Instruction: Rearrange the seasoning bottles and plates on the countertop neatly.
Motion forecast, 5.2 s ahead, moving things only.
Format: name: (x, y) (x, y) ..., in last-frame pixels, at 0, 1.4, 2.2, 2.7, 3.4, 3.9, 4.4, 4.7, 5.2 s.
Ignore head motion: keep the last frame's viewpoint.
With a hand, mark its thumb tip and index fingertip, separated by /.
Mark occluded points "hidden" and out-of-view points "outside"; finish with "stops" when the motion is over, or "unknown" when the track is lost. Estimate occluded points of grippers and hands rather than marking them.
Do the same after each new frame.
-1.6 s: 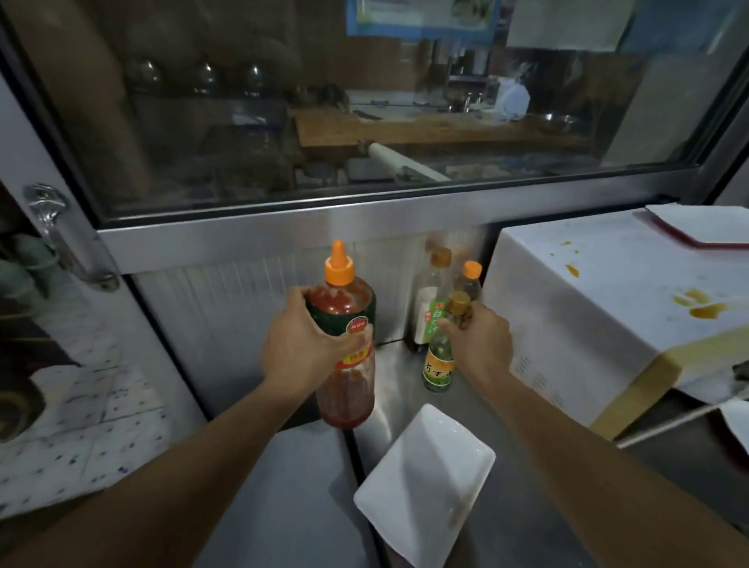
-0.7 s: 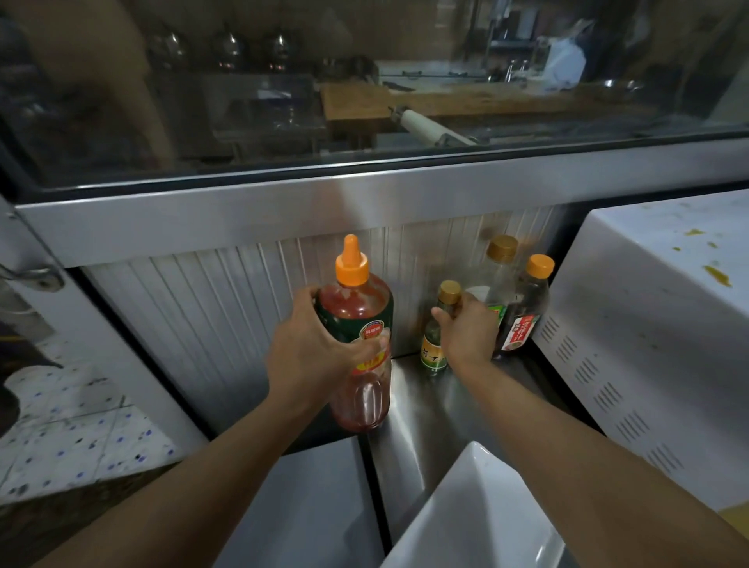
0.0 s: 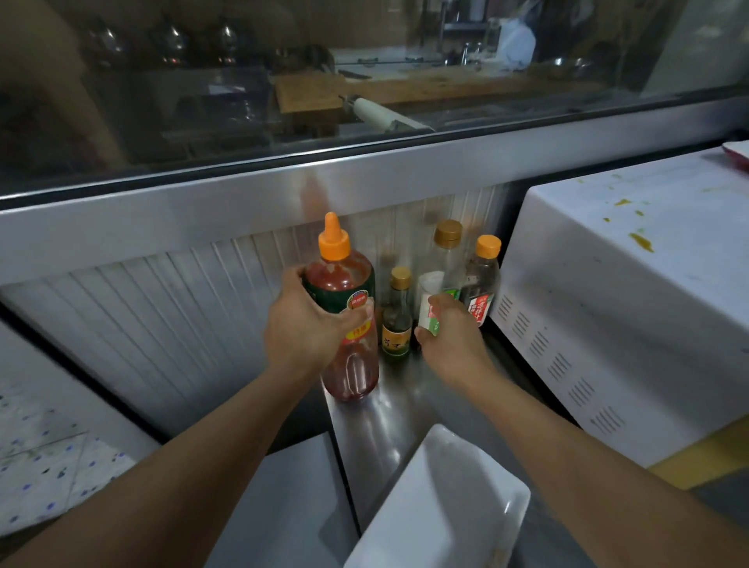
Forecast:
large red ketchup squeeze bottle: (344, 316) (354, 304) (363, 319) stops
left hand: (373, 303)/(320, 265) (373, 361)/(334, 330) (475, 524)/(449, 431) outside/(627, 549) outside outside outside outside outside
right hand: (419, 325)/(429, 300) (448, 385)/(456, 339) (579, 556)/(589, 439) outside outside outside outside outside outside

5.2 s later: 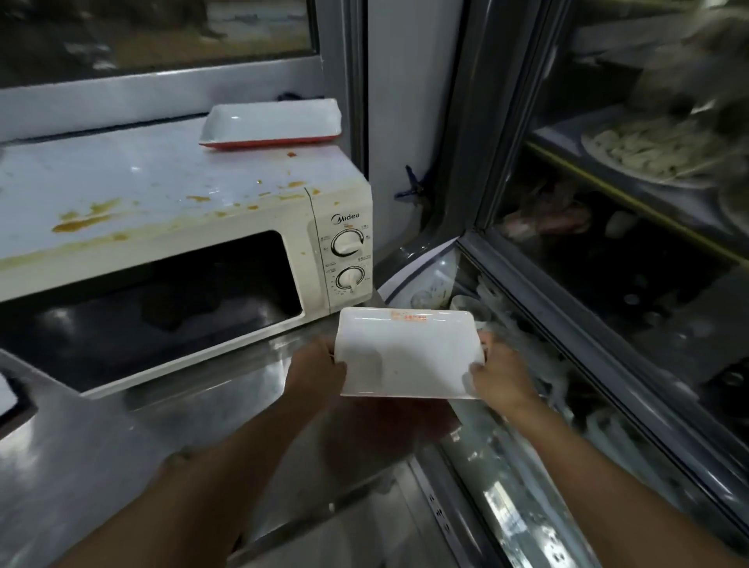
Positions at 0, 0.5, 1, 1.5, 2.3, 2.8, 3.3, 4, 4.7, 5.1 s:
white rectangular plate with red underside: (408, 354) (423, 252) (325, 127) (270, 111) (280, 129) (269, 115) (142, 108) outside outside outside
white rectangular plate with red underside: (272, 123) (272, 123) (272, 123) (272, 123) (284, 162) (276, 150) (167, 161) outside outside outside
left hand: (338, 358)/(337, 349) (329, 266)/(325, 263) (222, 148)/(220, 144) (193, 127)/(186, 125) (209, 134)/(211, 143) (191, 126)/(195, 138) (9, 140)/(21, 155) outside outside outside
right hand: (481, 363)/(476, 337) (524, 250)/(511, 223) (403, 113)/(403, 99) (340, 108)/(339, 108) (342, 125)/(344, 126) (333, 107)/(336, 111) (240, 95)/(245, 107) outside outside outside

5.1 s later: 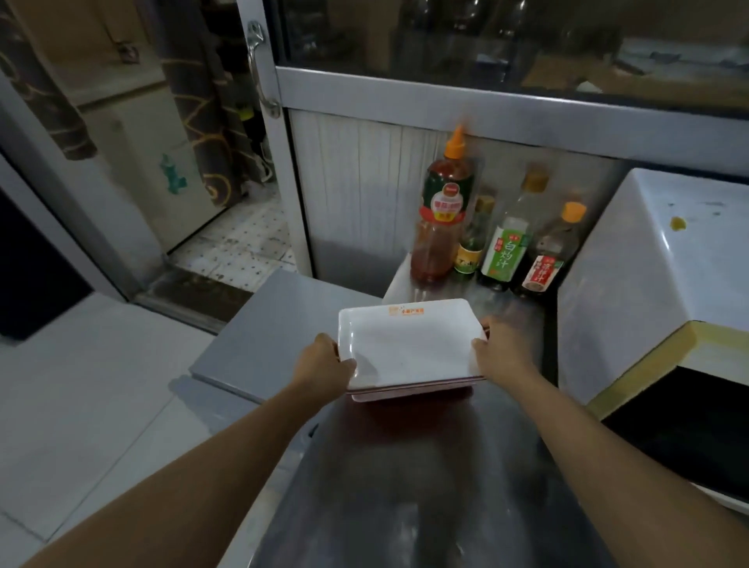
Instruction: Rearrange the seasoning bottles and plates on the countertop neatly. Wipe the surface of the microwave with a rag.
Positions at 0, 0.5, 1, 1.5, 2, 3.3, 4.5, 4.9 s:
white rectangular plate with red underside: (410, 394) (410, 394) (414, 376) (418, 363) (422, 332) stops
white rectangular plate with red underside: (412, 344) (409, 352) (408, 354) (415, 327) (429, 302) stops
white rectangular plate with red underside: (414, 386) (412, 396) (413, 397) (415, 369) (421, 337) (421, 327) stops
left hand: (350, 359)/(337, 352) (353, 367)/(340, 361) (355, 370)/(341, 364) (357, 326)/(347, 323) (373, 291)/(371, 289) (381, 296)/(376, 274) outside/(632, 556) outside
right hand: (480, 337)/(479, 329) (468, 344)/(467, 332) (467, 348)/(467, 337) (475, 329)/(476, 326) (485, 316)/(487, 316) (454, 336)/(474, 312) outside outside

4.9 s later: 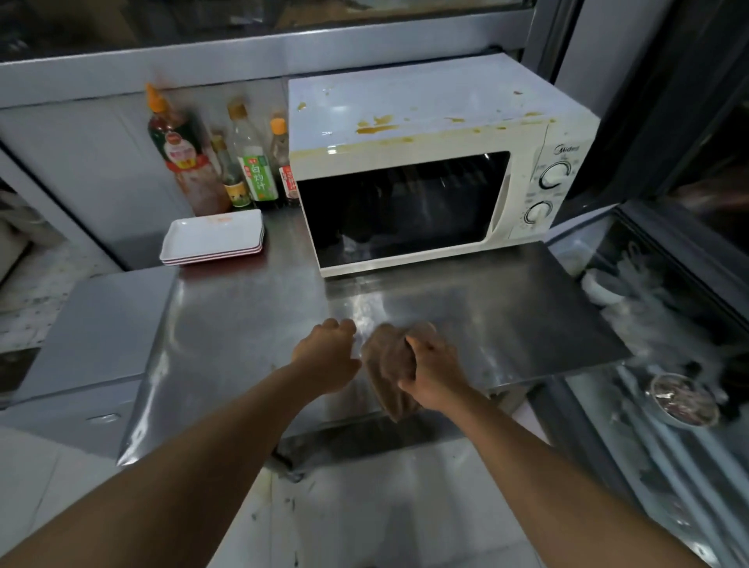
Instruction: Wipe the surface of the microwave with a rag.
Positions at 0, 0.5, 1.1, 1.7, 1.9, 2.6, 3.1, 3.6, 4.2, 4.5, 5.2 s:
brown rag: (392, 365) (398, 351) (414, 188) (529, 82) (565, 75) (555, 86) (469, 99) (374, 111) (332, 125) (315, 128) (311, 86)
left hand: (361, 356)/(355, 323) (347, 338)/(349, 308) (395, 163)/(409, 196) (506, 34)/(523, 22) (527, 45)/(526, 37) (440, 106)/(439, 100) (384, 114)/(388, 93) (304, 144)/(315, 132) (250, 148)/(257, 125) (252, 143)/(254, 120) (284, 111)/(278, 103)
right hand: (398, 374)/(408, 332) (421, 336)/(415, 334) (456, 203)/(443, 154) (526, 114)/(552, 55) (576, 75)/(581, 35) (517, 106)/(511, 85) (441, 108)/(424, 95) (354, 130)/(337, 113) (321, 164)/(297, 126) (279, 144)/(269, 136) (290, 91)/(286, 83)

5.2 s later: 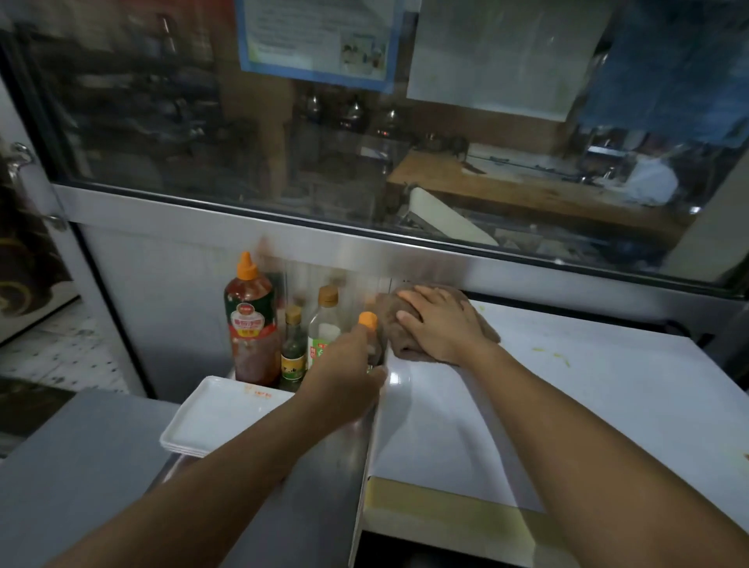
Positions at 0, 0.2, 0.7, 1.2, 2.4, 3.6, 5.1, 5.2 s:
brown rag: (427, 322) (437, 344) (549, 340) (630, 365) outside outside (697, 384) (718, 409)
left hand: (383, 359)/(379, 340) (395, 358)/(386, 338) (425, 353)/(433, 328) (477, 352)/(484, 332) (619, 437)/(615, 416) outside (617, 365)/(608, 345) (615, 363)/(607, 343)
right hand: (397, 313)/(396, 294) (406, 343)/(402, 310) (521, 322)/(521, 305) (603, 348)/(598, 325) (716, 477)/(695, 418) outside (722, 362)/(721, 357) (743, 389)/(739, 374)

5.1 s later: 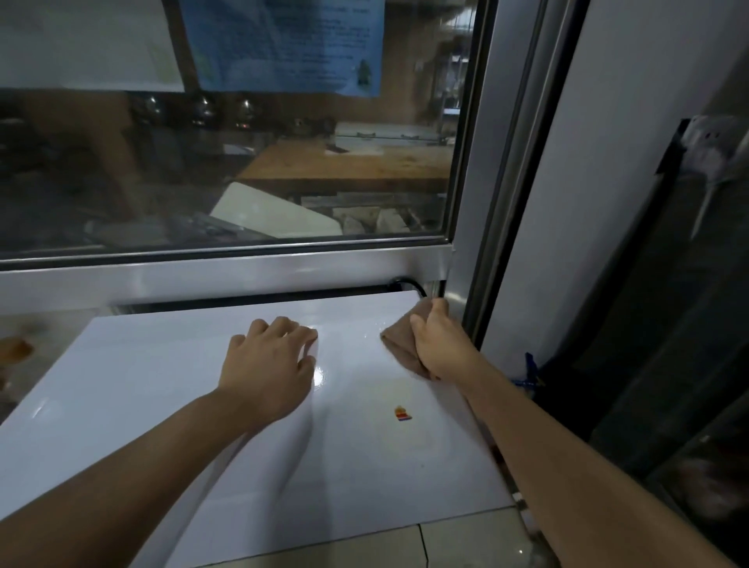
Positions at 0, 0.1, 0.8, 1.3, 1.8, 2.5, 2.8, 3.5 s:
brown rag: (410, 337) (415, 359) (384, 323) (390, 322) (245, 340) (148, 336) (235, 326) (32, 375)
left hand: (310, 345)/(316, 324) (308, 344)/(316, 322) (303, 345)/(315, 323) (222, 352)/(232, 328) (168, 361)/(181, 332) (90, 389)/(107, 355) (26, 418)/(50, 375) outside
right hand: (418, 311)/(432, 303) (424, 335)/(435, 318) (385, 304)/(383, 277) (387, 298)/(379, 284) (238, 318)/(233, 297) (149, 323)/(138, 303) (224, 314)/(224, 309) (50, 368)/(29, 381)

